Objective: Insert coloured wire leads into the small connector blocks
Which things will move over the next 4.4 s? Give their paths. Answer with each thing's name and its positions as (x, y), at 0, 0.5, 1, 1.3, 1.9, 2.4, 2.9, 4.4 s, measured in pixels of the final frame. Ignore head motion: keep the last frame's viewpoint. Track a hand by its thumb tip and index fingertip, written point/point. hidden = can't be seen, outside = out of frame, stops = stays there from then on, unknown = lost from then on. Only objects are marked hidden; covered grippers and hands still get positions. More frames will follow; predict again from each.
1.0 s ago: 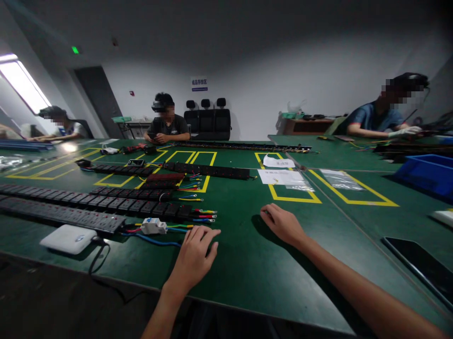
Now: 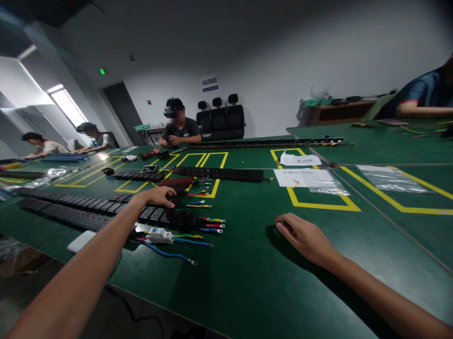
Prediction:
black socket strip with blue, yellow and green leads: (145, 199) (148, 199) (180, 202) (180, 203) (180, 203) (180, 203) (179, 201) (195, 204)
left hand: (173, 206)/(177, 195) (183, 207)/(188, 196) (220, 198)/(218, 190) (199, 193)/(201, 184) (194, 190)/(200, 180) (175, 189)/(177, 182) (209, 208)/(209, 196) (238, 214)/(240, 207)
right hand: (278, 226)/(276, 227) (275, 225)/(274, 227) (276, 222)/(275, 226) (276, 222)/(274, 226) (276, 222)/(275, 226) (276, 221)/(275, 224) (276, 219)/(276, 222) (289, 220)/(284, 211)

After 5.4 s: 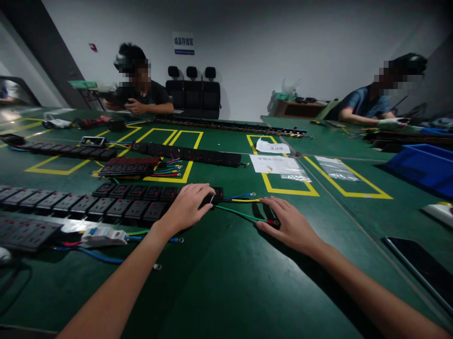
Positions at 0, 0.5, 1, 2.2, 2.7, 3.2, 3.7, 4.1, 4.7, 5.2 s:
right hand: (259, 221)/(258, 201) (262, 215)/(257, 201) (262, 215)/(259, 202) (262, 215)/(258, 202) (262, 215)/(259, 202) (262, 215)/(258, 202) (264, 210)/(268, 211) (265, 210)/(270, 214) stops

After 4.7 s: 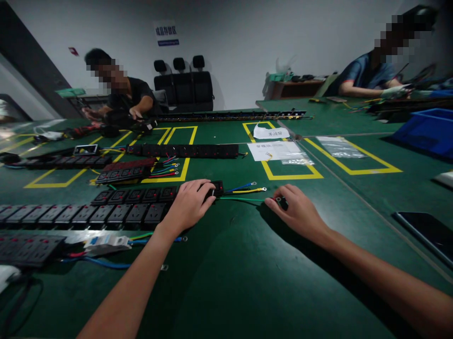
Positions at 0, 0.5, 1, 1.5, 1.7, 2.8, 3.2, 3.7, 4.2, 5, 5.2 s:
left hand: (213, 197)/(215, 189) (213, 196)/(216, 190) (212, 196)/(216, 190) (211, 197)/(216, 189) (210, 197)/(215, 188) (204, 199)/(212, 191) (211, 198)/(210, 197) (210, 197)/(210, 192) (210, 199)/(213, 191) (210, 192)/(211, 189) (210, 193)/(212, 178)

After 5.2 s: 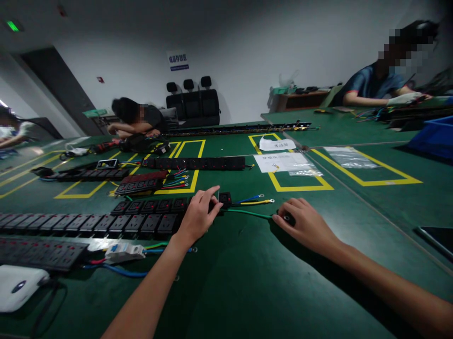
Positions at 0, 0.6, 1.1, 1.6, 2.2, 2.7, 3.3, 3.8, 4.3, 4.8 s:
left hand: (220, 204)/(221, 190) (216, 209)/(223, 197) (218, 210)/(223, 200) stops
right hand: (275, 216)/(282, 221) (274, 216)/(281, 221) (274, 216)/(281, 221) (275, 216)/(281, 221) (275, 217)/(282, 221) (275, 216)/(282, 221) (275, 217)/(282, 221) (275, 217)/(282, 221) (275, 214)/(282, 219) (278, 208)/(280, 212)

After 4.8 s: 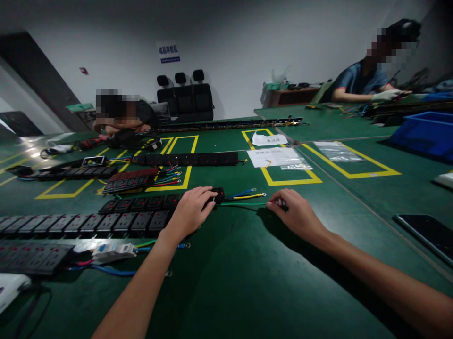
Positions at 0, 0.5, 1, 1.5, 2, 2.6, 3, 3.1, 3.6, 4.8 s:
right hand: (269, 201)/(271, 205) (271, 199)/(274, 201) (268, 205)/(275, 213) (269, 204)/(273, 207) (274, 199)/(269, 180) (269, 189)/(265, 182) (242, 197)/(243, 194) (242, 197)/(245, 195) (242, 193)/(245, 193) (248, 191)/(256, 193)

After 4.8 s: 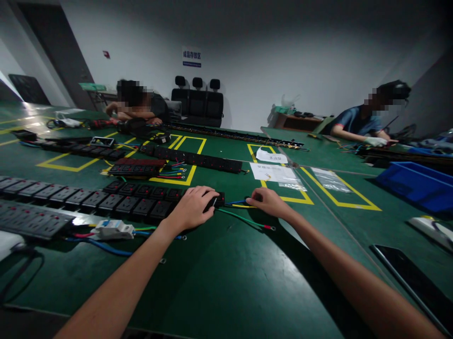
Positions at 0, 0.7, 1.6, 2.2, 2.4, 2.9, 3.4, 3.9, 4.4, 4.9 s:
right hand: (247, 198)/(254, 202) (248, 198)/(254, 203) (243, 190)/(249, 195) (248, 196)/(257, 204) (250, 206)/(258, 209) (258, 212)/(257, 210) (257, 189)/(253, 191) (249, 186)/(240, 191) (251, 194)/(248, 204) (253, 199)/(248, 207)

